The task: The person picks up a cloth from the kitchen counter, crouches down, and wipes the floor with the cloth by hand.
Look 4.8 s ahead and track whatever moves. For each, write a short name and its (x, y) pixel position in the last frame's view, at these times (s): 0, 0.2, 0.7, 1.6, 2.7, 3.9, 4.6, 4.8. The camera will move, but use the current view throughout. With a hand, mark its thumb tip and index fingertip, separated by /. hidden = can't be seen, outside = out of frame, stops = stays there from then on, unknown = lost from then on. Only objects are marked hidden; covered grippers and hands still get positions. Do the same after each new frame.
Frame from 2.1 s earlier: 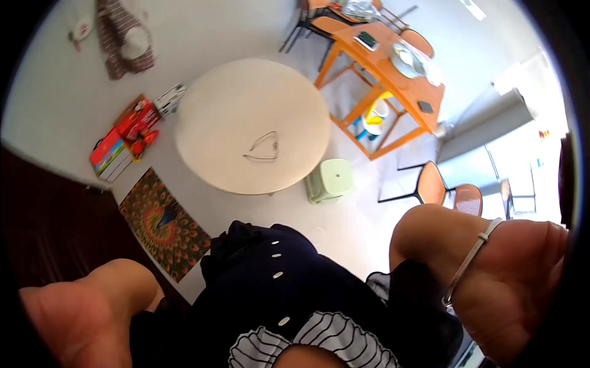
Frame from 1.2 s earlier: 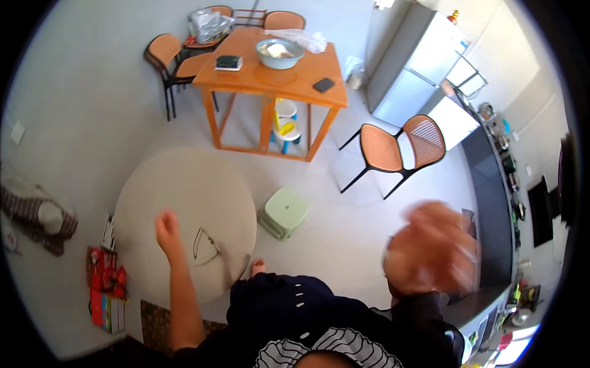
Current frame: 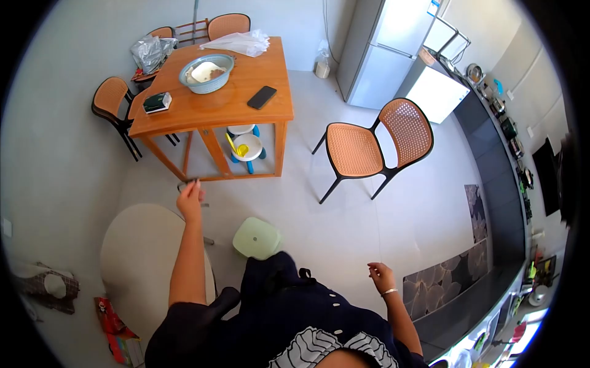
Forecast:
dark-framed eyeglasses: (188, 193) (197, 137) (211, 99) hidden hidden hidden hidden hidden
beige striped cloth: hidden hidden (466, 353) (466, 353) (466, 353) (475, 341) (493, 315) (491, 317)
left hand: (197, 181)/(196, 180) (214, 134)/(213, 132) (231, 97)/(228, 96) (262, 98)/(262, 90) (414, 213)/(411, 214) (454, 251)/(451, 250) (487, 261)/(485, 263) (492, 268)/(490, 269)
right hand: (371, 268)/(369, 264) (382, 267)/(381, 263) (398, 245)/(396, 245) (394, 253)/(391, 252) (444, 289)/(442, 288) (472, 336)/(473, 337) (488, 312)/(492, 315) (486, 315)/(491, 315)

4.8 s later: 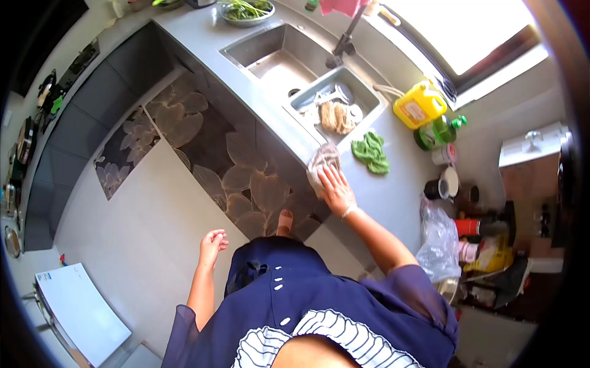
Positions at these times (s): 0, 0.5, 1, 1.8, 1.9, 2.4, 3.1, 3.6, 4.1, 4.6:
beige striped cloth: (323, 165) (274, 115) (363, 197) (269, 119) (255, 105) (206, 61) (216, 39) (190, 31) (140, 54) (60, 127)
left hand: (220, 233)/(223, 229) (236, 208)/(239, 205) (222, 213)/(225, 212) (181, 216)/(184, 215) (183, 225)/(186, 226) (178, 211)/(182, 216) (120, 170)/(124, 168) (132, 105)/(136, 108) (129, 103)/(132, 109) (56, 134)/(58, 135)
right hand: (321, 189)/(320, 168) (275, 138)/(269, 117) (358, 213)/(365, 194) (268, 134)/(260, 118) (251, 122)/(246, 105) (202, 81)/(198, 66) (205, 35)/(213, 26) (183, 33)/(186, 26) (133, 43)/(135, 49) (54, 124)/(59, 133)

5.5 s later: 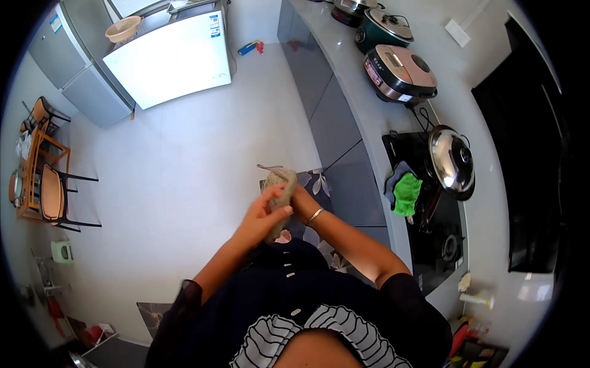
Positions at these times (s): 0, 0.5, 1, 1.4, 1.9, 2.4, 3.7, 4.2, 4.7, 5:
beige striped cloth: (279, 195) (265, 130) (328, 152) (333, 148) (343, 152) hidden (244, 38) (273, 64) (282, 75) (274, 57)
left hand: (287, 208)/(286, 193) (223, 139)/(219, 133) (218, 136)/(217, 133) (215, 137)/(215, 138) (226, 131)/(220, 134) (245, 108)/(242, 111) (249, 29)/(251, 32) (214, 104)/(207, 110) (201, 45)/(204, 45) (242, 63)/(247, 62)
right hand: (277, 184)/(270, 183) (270, 124)/(277, 127) (306, 145)/(304, 146) (315, 141)/(312, 142) (324, 149)/(324, 153) (330, 158)/(328, 163) (247, 35)/(239, 42) (269, 66)/(273, 67) (268, 73)/(267, 78) (260, 61)/(257, 65)

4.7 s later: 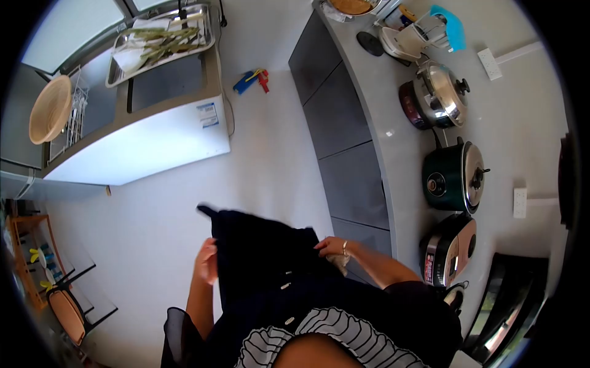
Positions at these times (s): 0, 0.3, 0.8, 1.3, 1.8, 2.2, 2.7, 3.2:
beige striped cloth: (337, 262) (337, 255) (286, 160) (285, 155) (258, 165) (289, 142) (264, 162) (282, 117)
left hand: (217, 247)/(220, 240) (289, 256)/(294, 250) (292, 260)/(292, 261) (246, 183)/(245, 181) (240, 177)/(239, 174) (254, 197)/(253, 194) (231, 137)/(236, 130) (215, 120)/(214, 115)
right hand: (319, 255)/(314, 249) (315, 257)/(310, 260) (293, 160)/(290, 153) (293, 163)/(292, 155) (256, 171)/(253, 163) (283, 147)/(286, 139) (265, 165)/(261, 159) (276, 116)/(281, 109)

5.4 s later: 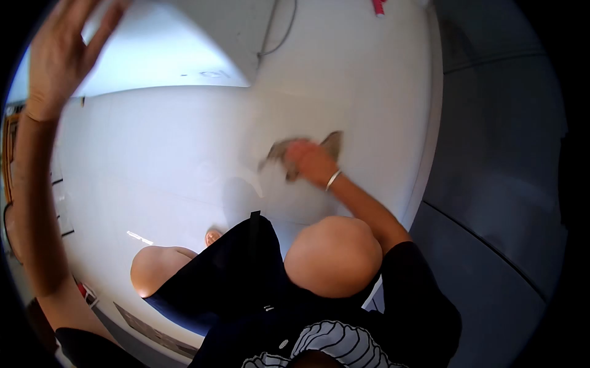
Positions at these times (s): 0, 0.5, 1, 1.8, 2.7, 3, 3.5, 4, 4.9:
beige striped cloth: (301, 155) (275, 150) (236, 133) (171, 139) (238, 177) (202, 128) (232, 189) (158, 147) (216, 111)
left hand: (129, 5)/outside (171, 179)/(172, 170) (219, 145)/(217, 116) (131, 150)/(133, 152) (254, 190)/(262, 175) (222, 127)/(219, 109) (247, 197)/(248, 177) (170, 128)/(161, 119) (239, 115)/(239, 96)
right hand: (302, 161)/(293, 152) (276, 153)/(264, 140) (234, 130)/(238, 121) (196, 126)/(189, 101) (261, 156)/(261, 144) (270, 157)/(271, 146) (245, 165)/(247, 160) (260, 162)/(263, 158) (266, 178)/(269, 174)

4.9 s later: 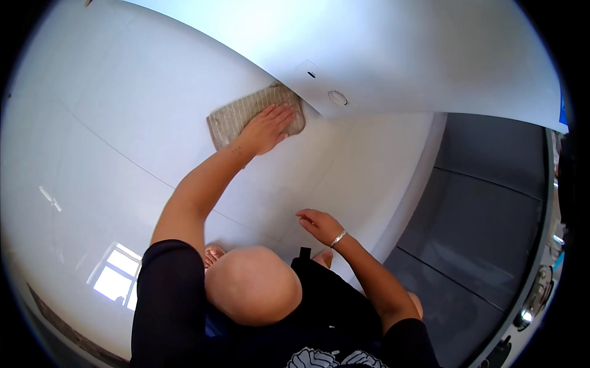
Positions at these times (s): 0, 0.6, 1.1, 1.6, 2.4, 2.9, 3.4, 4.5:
beige striped cloth: (254, 117) (294, 135) (155, 86) (178, 134) (143, 196) (217, 164) hidden (250, 48)
left hand: (284, 136)/(293, 115) (314, 153)/(326, 139) (178, 71)/(170, 53) (208, 128)/(200, 105) (168, 185)/(149, 168) (195, 129)/(207, 130) unknown
right hand: (302, 219)/(299, 213) (303, 225)/(300, 219) (299, 221)/(296, 215) (279, 220)/(277, 213) (276, 221)/(273, 215) (306, 245)/(301, 233) (344, 258)/(336, 244) (346, 249)/(341, 235)

